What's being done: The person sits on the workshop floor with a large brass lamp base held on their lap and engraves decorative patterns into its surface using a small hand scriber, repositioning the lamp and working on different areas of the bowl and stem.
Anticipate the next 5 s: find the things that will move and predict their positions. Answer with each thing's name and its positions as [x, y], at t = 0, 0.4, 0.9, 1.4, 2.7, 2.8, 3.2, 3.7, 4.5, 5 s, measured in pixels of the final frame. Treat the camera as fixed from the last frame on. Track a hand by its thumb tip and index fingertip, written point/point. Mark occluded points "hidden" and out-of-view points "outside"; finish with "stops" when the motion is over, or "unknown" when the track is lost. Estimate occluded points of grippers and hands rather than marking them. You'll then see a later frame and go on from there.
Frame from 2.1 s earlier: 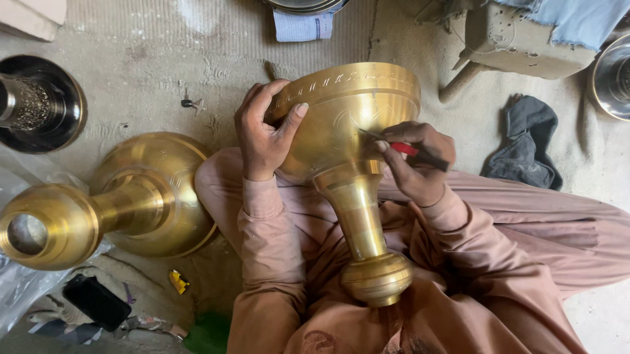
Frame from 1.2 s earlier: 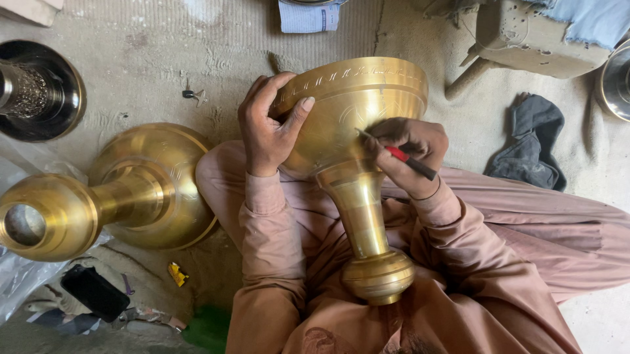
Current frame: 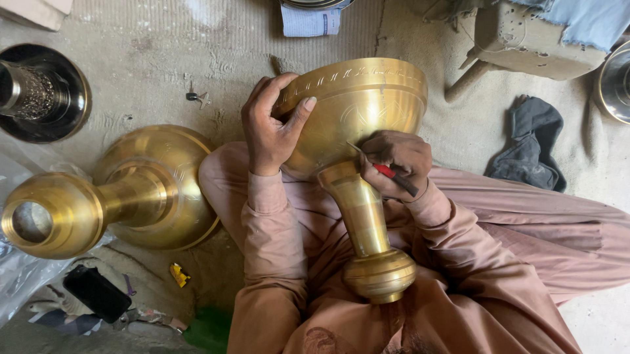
red and black hand scriber: [384, 170] [391, 171] [398, 160] [386, 176] [403, 144] [405, 145] [411, 152] [401, 150] [409, 160] [397, 164]
right hand: [359, 154]/[376, 163] [368, 157]/[377, 165] [378, 145]/[391, 152] [362, 161]/[377, 166] [381, 139]/[392, 135] [383, 142]/[391, 134] [394, 145]/[397, 139] [377, 144]/[384, 136] [386, 153]/[396, 150] [377, 152]/[391, 154]

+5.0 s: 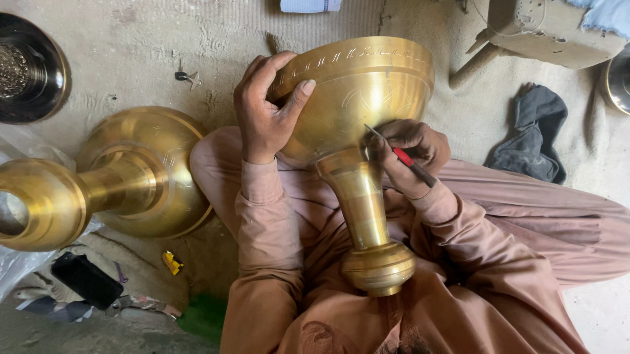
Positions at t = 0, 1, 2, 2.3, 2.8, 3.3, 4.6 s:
large brass lamp base: [348, 144] [350, 146] [353, 157] [356, 151] [350, 150] stops
red and black hand scriber: [402, 156] [390, 169] [400, 225] [418, 193] [415, 122] [409, 135] [424, 119]
left hand: [313, 80]/[295, 56] [311, 78]/[295, 54] [291, 57]/[286, 73] [326, 61]/[306, 65] [330, 77]/[307, 68] stops
right hand: [381, 142]/[395, 145] [364, 149]/[378, 156] [378, 220]/[388, 220] [394, 181]/[399, 183] [391, 104]/[401, 111] [380, 122]/[391, 131] [398, 114]/[406, 105]

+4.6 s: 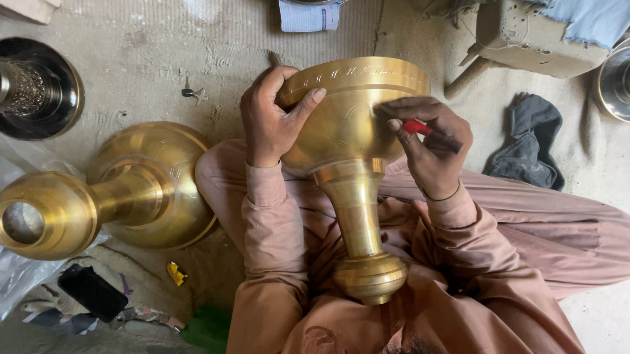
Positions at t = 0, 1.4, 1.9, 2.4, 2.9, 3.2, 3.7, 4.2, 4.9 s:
red and black hand scriber: [417, 128] [418, 135] [424, 152] [408, 130] [409, 130] [411, 134] [418, 148] [420, 157] [399, 151]
right hand: [392, 124]/[400, 115] [393, 131]/[401, 129] [404, 145]/[407, 142] [384, 125]/[396, 123] [384, 125]/[395, 123] [391, 132]/[395, 126] [394, 141]/[403, 137] [399, 151]/[401, 143] [379, 137]/[387, 142]

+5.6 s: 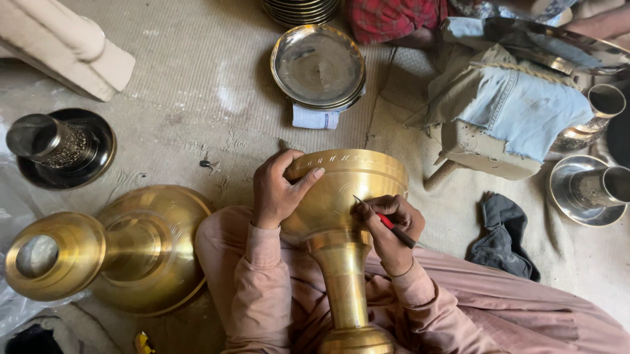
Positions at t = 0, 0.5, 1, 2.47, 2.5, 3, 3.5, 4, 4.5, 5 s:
red and black hand scriber: [385, 221] [383, 225] [371, 237] [374, 241] [373, 242] [383, 229] [383, 221] [390, 219] [392, 230] [387, 221]
right hand: [368, 206]/[372, 213] [364, 210]/[372, 217] [354, 227]/[368, 233] [355, 226]/[366, 231] [354, 227]/[364, 231] [369, 215]/[373, 217] [365, 212]/[371, 211] [368, 213]/[375, 210] [370, 221]/[378, 219] [366, 213]/[374, 209]

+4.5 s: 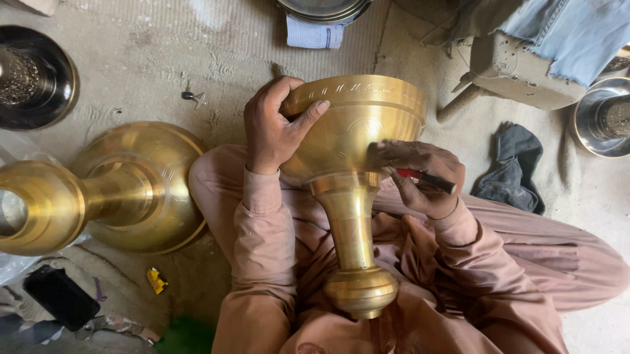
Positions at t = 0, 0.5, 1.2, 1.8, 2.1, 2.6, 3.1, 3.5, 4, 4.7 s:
red and black hand scriber: [411, 174] [404, 164] [412, 183] [396, 179] [393, 182] [384, 188] [371, 239] [400, 239] [386, 303] [490, 280]
left hand: [328, 101]/[307, 93] [328, 100]/[307, 93] [328, 101]/[306, 95] [328, 99]/[307, 92] [328, 99]/[308, 90] [326, 98]/[305, 91] [266, 135]/[267, 131] [295, 118]/[283, 111] [282, 102]/[264, 85] [347, 229]/[335, 192]
right hand: [385, 164]/[394, 162] [380, 155]/[391, 151] [389, 171]/[402, 167] [380, 163]/[390, 168] [375, 165]/[390, 173] [364, 173]/[378, 181] [346, 233]/[356, 233] [375, 232]/[386, 232] [363, 281]/[382, 286] [477, 243]/[489, 256]

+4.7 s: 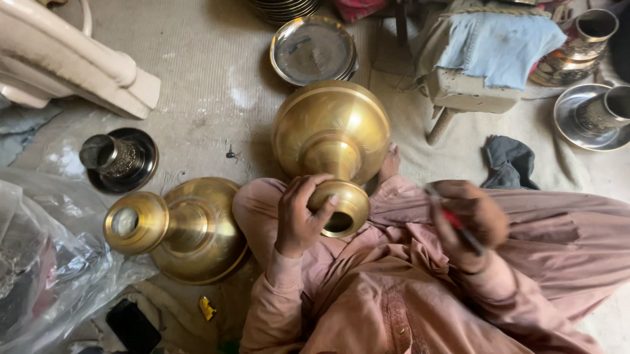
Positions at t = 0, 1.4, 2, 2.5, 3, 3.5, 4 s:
large brass lamp base: [332, 152] [341, 145] [369, 142] [368, 167] [384, 183] [391, 185] [366, 184]
red and black hand scriber: [454, 221] hidden [448, 185] [449, 194] [442, 204] [440, 212] [407, 213]
left hand: [339, 195]/[330, 177] [339, 140]/[319, 106] [377, 194]/[377, 154] [410, 264]/[411, 226] [426, 289]/[431, 255] [321, 146]/[326, 152] [383, 122]/[366, 126]
right hand: [438, 196]/[447, 202] [543, 217]/[552, 206] [443, 174]/[446, 171] [434, 186]/[441, 183] [427, 194]/[432, 195] [426, 197]/[418, 193] [394, 202]/[381, 202]

